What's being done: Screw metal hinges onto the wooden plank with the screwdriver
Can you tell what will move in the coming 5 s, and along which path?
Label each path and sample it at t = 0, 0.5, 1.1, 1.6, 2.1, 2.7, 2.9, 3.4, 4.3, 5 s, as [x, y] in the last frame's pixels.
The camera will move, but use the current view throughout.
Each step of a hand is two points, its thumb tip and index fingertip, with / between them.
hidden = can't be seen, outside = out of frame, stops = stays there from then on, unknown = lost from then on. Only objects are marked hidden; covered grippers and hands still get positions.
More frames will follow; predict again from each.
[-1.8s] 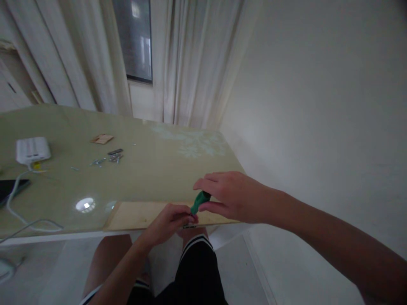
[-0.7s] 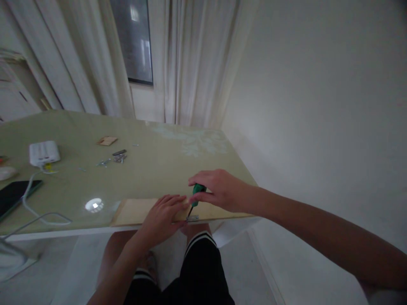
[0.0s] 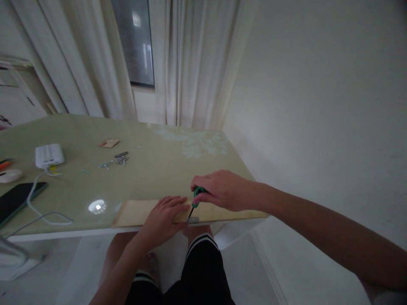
green-handled screwdriver: [196, 201] [197, 200] [197, 200] [197, 200] [197, 200] [196, 200] [197, 200] [198, 199] [197, 201] [190, 214]
right hand: [193, 200]/[195, 193] [191, 192]/[199, 183] [193, 190]/[200, 185] [196, 194]/[198, 190] [200, 198]/[197, 195] [200, 202]/[195, 198] [200, 202]/[192, 192] [198, 204]/[196, 194] [190, 201]/[195, 190] [186, 209]/[182, 201]

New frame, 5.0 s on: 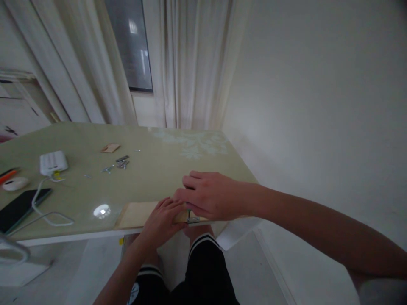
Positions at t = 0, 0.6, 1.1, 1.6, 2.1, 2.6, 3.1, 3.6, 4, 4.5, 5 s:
green-handled screwdriver: [189, 213] [193, 205] [196, 199] [203, 199] [203, 199] [205, 200] [199, 203] [198, 213] [200, 211] [202, 207] [200, 211]
left hand: [184, 222]/[189, 209] [186, 224]/[186, 214] [190, 224]/[193, 214] stops
right hand: [185, 208]/[181, 200] [179, 211]/[182, 201] [192, 193]/[189, 188] [200, 192]/[200, 188] [200, 192]/[200, 190] [195, 190]/[206, 182] [193, 205]/[194, 199] [192, 214]/[190, 206] [196, 212]/[199, 199] [194, 209]/[204, 197] [193, 208]/[205, 202]

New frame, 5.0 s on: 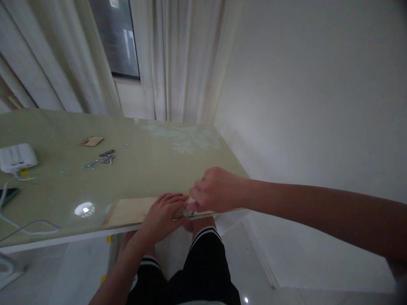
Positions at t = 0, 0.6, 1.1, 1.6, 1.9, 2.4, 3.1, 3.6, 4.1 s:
green-handled screwdriver: [195, 207] [195, 208] [195, 209] [198, 202] [199, 195] [201, 194] hidden hidden hidden
metal hinge: [186, 215] [181, 216] [185, 216] [186, 216] [186, 215] [184, 217] [183, 217] [181, 216] [176, 218]
left hand: [185, 217]/[189, 207] [185, 216]/[189, 207] [186, 216]/[190, 208] [187, 217]/[190, 212] [186, 217]/[190, 213] [187, 217]/[190, 214] [186, 217]/[189, 215] [184, 217]/[187, 215] [183, 217]/[185, 215]
right hand: [188, 205]/[199, 197] [185, 222]/[195, 213] [190, 215]/[201, 202] [194, 203]/[198, 196] [191, 192]/[206, 194] [190, 184]/[206, 187] [193, 222]/[202, 213] [189, 226]/[197, 214] [183, 220]/[193, 207]

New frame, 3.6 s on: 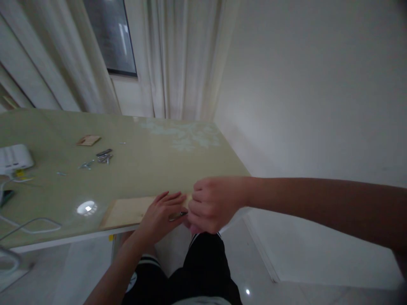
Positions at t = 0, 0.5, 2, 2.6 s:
right hand: [186, 227]/[196, 214] [181, 221]/[192, 207] [170, 182]/[182, 183] [183, 165]/[185, 177]

